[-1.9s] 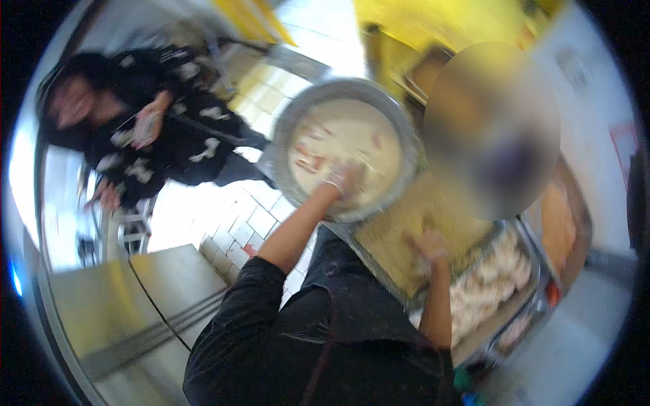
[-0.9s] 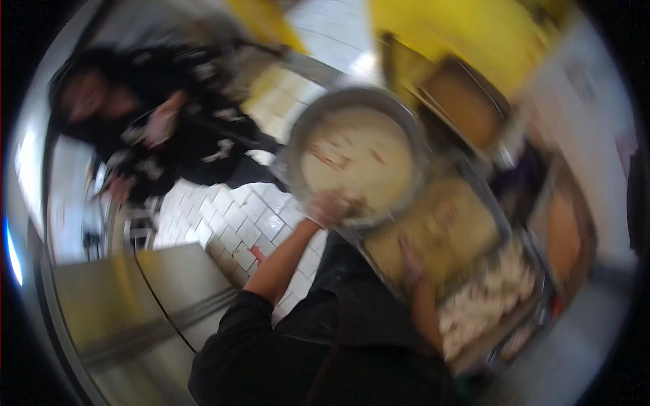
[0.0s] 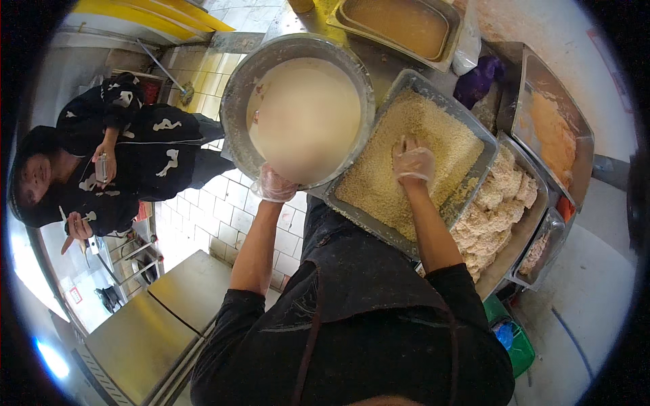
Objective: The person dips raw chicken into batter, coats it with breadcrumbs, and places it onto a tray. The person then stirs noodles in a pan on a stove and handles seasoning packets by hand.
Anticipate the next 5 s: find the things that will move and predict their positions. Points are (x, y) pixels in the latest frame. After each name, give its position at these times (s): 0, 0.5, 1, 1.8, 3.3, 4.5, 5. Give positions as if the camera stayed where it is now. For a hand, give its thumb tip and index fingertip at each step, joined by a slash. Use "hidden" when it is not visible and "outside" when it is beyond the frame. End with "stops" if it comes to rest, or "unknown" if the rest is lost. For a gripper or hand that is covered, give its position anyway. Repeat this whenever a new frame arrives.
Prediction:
chicken piece: (409, 150) (414, 184) (482, 277) hidden hidden hidden hidden
chicken piece: (305, 159) (302, 154) (304, 145) (302, 139) hidden hidden hidden
chicken piece: hidden hidden hidden hidden hidden (300, 137) (310, 156)
left hand: (306, 167)/(309, 158) (299, 162)/(295, 154) (300, 157)/(294, 147) (295, 138)/(298, 132) (318, 156)/(319, 141) (307, 147)/(317, 137) (310, 165)/(322, 162)
right hand: (396, 149)/(405, 140) (407, 199)/(414, 172) (483, 255)/(496, 233) (380, 195)/(390, 191) (424, 146)/(421, 154) (388, 184)/(405, 180) (417, 154)/(402, 151)

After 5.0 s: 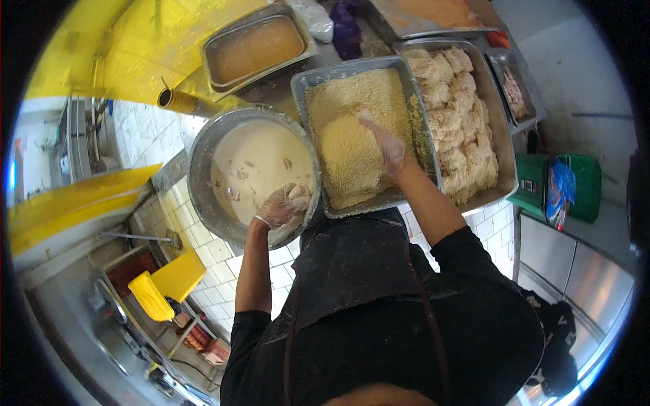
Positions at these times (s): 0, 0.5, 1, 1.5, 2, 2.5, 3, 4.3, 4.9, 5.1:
chicken piece: hidden (356, 118) (388, 148) (480, 155) hidden hidden hidden hidden hidden hidden
chicken piece: (297, 198) (282, 204) (267, 213) (250, 200) (341, 125) (356, 128) (361, 138) hidden (376, 156) (401, 155)
chicken piece: hidden hidden hidden hidden hidden hidden (311, 193) (298, 216) (284, 213) (278, 207)
left hand: (300, 204)/(306, 194) (290, 213)/(295, 202) (276, 215)/(277, 210) (267, 201)/(256, 198) (337, 149)/(342, 137) (291, 202)/(278, 193) (304, 201)/(299, 195) (304, 212)/(294, 223) (288, 218)/(291, 208) (285, 215)/(288, 207)
right hand: (360, 123)/(350, 132) (351, 130)/(351, 118) (392, 172)/(389, 154) (482, 155)/(491, 149) (364, 152)/(373, 151) (352, 149)/(345, 151) (347, 138)/(349, 123) (353, 125)/(359, 119) (377, 180)/(376, 161) (401, 170)/(396, 149)

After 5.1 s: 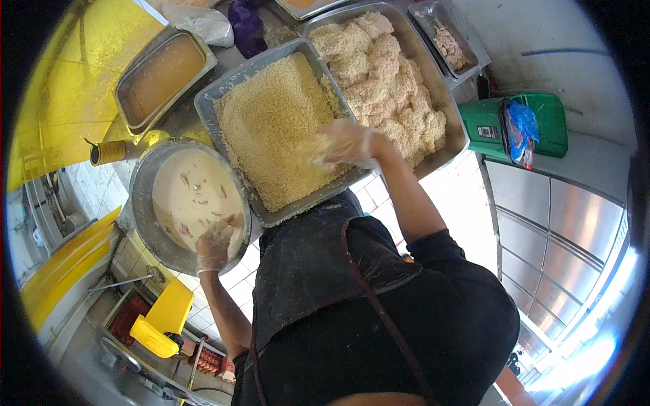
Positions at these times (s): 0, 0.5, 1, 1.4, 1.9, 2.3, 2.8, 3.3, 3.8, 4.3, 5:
chicken piece: (319, 148) (385, 140) hidden hidden hidden hidden hidden hidden hidden hidden hidden
chicken piece: (224, 226) (211, 225) (255, 132) (261, 123) (277, 133) (274, 130) (269, 127) (283, 138) (295, 149) (407, 112) hidden
chicken piece: hidden hidden hidden hidden hidden (234, 225) (231, 232) (234, 219) (209, 212) (218, 229) (240, 125)
left hand: (229, 236)/(230, 227) (215, 229)/(218, 222) (261, 154)/(249, 132) (223, 207)/(205, 201) (247, 203)/(242, 194) (243, 220)/(241, 216) (241, 232)/(239, 226) (236, 230)/(233, 219) (217, 213)/(213, 203) (223, 223)/(217, 225) (247, 155)/(245, 142)
right hand: (322, 164)/(315, 141) (365, 153)/(376, 144) (298, 145)/(309, 137) (269, 156)/(266, 159) (260, 128)/(266, 111) (297, 166)/(293, 145) (275, 161)/(277, 165) (261, 138)/(275, 126) (299, 175)/(287, 154) (397, 113)/(403, 104) (293, 144)/(307, 135)

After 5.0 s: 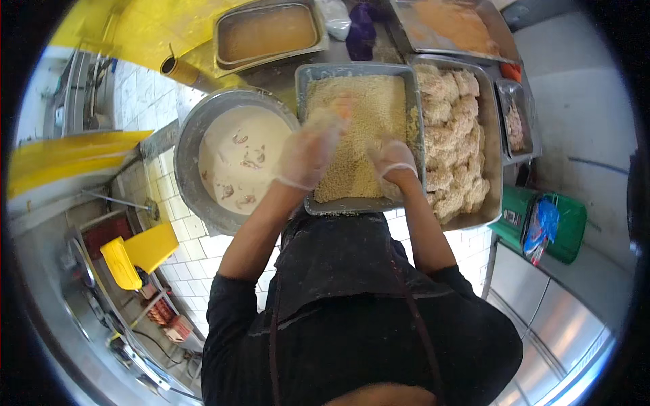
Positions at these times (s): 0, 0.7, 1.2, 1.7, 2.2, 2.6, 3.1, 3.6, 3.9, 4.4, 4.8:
chicken piece: (340, 110) hidden hidden (354, 133) (355, 127) (355, 123) (365, 152) (446, 156) hidden hidden hidden
chicken piece: hidden hidden hidden (285, 182) (286, 181) (291, 186) (281, 175) (268, 170) (284, 145) (359, 119) (355, 124)
left hand: (334, 138)/(337, 126) (285, 177)/(274, 170) (289, 156)/(283, 138) (285, 183)/(287, 173) (286, 185)/(287, 174) (299, 190)/(298, 180) (285, 183)/(284, 177) (272, 179)/(279, 169) (285, 155)/(297, 140) (328, 138)/(329, 124) (281, 172)/(258, 158)
right hand: (365, 151)/(377, 150) (349, 98)/(362, 106) (354, 162)/(355, 147) (362, 159)/(373, 136) (358, 120)/(350, 115) (349, 124)/(354, 112) (369, 162)/(369, 147) (444, 161)/(450, 150) (357, 177)/(369, 181) (358, 162)/(364, 163) (369, 110)/(370, 113)

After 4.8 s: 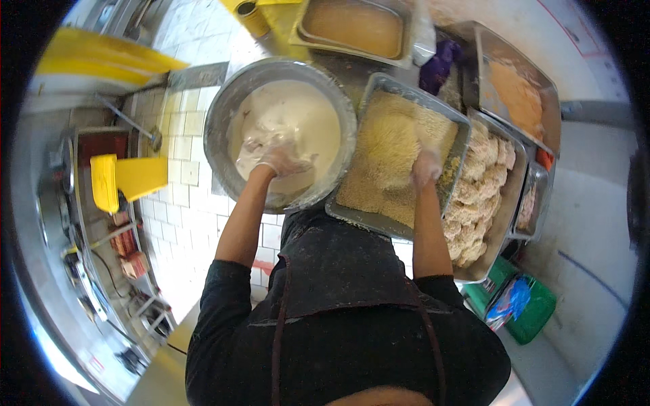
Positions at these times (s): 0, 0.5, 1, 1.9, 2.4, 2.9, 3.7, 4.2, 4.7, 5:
chicken piece: (400, 150) (393, 152) (397, 150) (407, 144) (426, 192) (488, 215) hidden hidden hidden hidden
chicken piece: hidden (316, 166) (308, 163) (294, 163) (298, 160) (334, 153) (402, 151) (392, 154) (397, 149) (401, 146)
chicken piece: hidden hidden hidden hidden hidden hidden hidden (316, 168) (306, 169) (301, 169)
left hand: (307, 164)/(288, 141) (319, 188)/(320, 175) (307, 173)/(318, 163) (304, 165)/(305, 157) (312, 162)/(305, 158) (340, 157)/(351, 150) (305, 171)/(304, 153) (303, 174)/(312, 164) (311, 172)/(312, 167) (310, 167)/(308, 168)
right hand: (412, 139)/(410, 141) (391, 144)/(404, 138) (399, 178)/(412, 155) (411, 140)/(405, 127) (396, 198)/(402, 179) (469, 207)/(481, 200) (388, 159)/(376, 156) (379, 145)/(394, 138) (385, 183)/(400, 159) (368, 175)/(368, 172)

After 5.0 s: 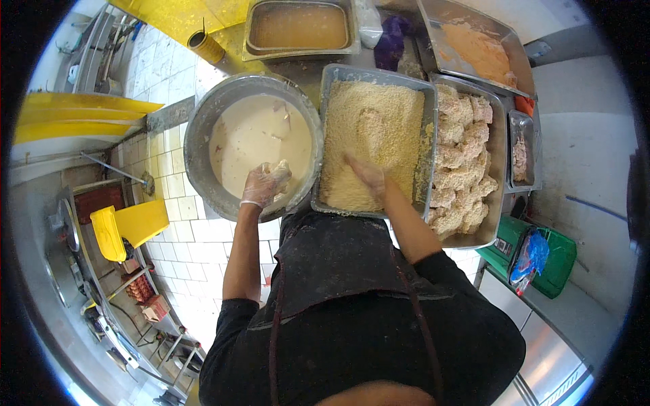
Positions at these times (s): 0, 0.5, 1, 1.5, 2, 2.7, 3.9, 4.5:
chicken piece: (372, 130) (374, 149) (377, 171) (474, 169) hidden hidden hidden hidden
chicken piece: (279, 176) (279, 185) (301, 153) (363, 136) (367, 134) (371, 132) hidden (387, 174)
chicken piece: hidden hidden hidden hidden hidden (292, 168) (285, 182) (279, 187)
left hand: (287, 171)/(286, 173) (282, 182)/(278, 183) (306, 159)/(312, 150) (372, 146)/(370, 144) (275, 124)/(267, 115) (289, 167)/(286, 162) (290, 179)/(289, 181) (283, 184)/(281, 177)
right hand: (347, 165)/(348, 164) (357, 135)/(362, 130) (379, 190)/(377, 172) (462, 171)/(479, 159) (388, 145)/(391, 149) (366, 127)/(376, 122) (357, 146)/(358, 141) (389, 189)/(386, 163)

